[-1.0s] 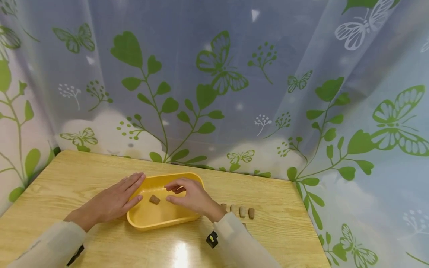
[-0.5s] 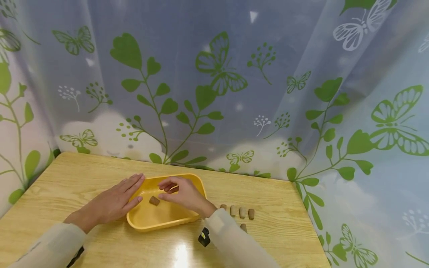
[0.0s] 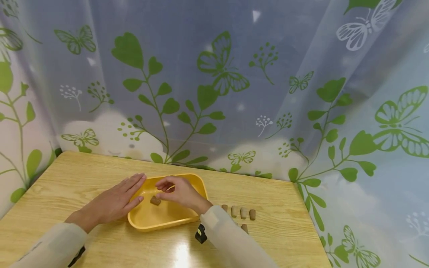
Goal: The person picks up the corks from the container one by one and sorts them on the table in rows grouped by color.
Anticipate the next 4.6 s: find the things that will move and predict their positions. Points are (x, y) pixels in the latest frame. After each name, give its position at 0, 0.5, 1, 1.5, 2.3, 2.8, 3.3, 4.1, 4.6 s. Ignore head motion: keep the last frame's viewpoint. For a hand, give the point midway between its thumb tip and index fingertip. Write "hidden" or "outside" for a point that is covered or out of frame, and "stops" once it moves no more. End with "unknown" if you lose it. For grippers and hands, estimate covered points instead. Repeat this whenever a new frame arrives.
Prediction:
brown cork: (156, 201) (155, 201) (155, 201) (153, 199) (158, 199) (167, 196) (176, 195) (197, 198) (212, 200)
right hand: (159, 188) (156, 191) (156, 194) (155, 197) (161, 196) (169, 194) (178, 192) (198, 196) (212, 196)

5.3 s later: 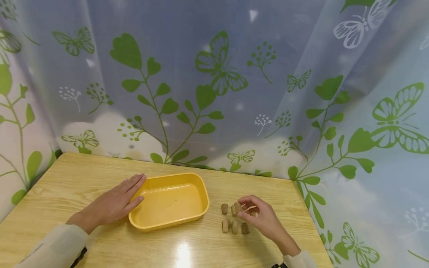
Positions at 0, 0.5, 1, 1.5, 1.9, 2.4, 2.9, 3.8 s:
brown cork: (238, 208) (249, 216) (255, 224) (255, 229) stops
right hand: (236, 203) (246, 211) (253, 219) (253, 223) stops

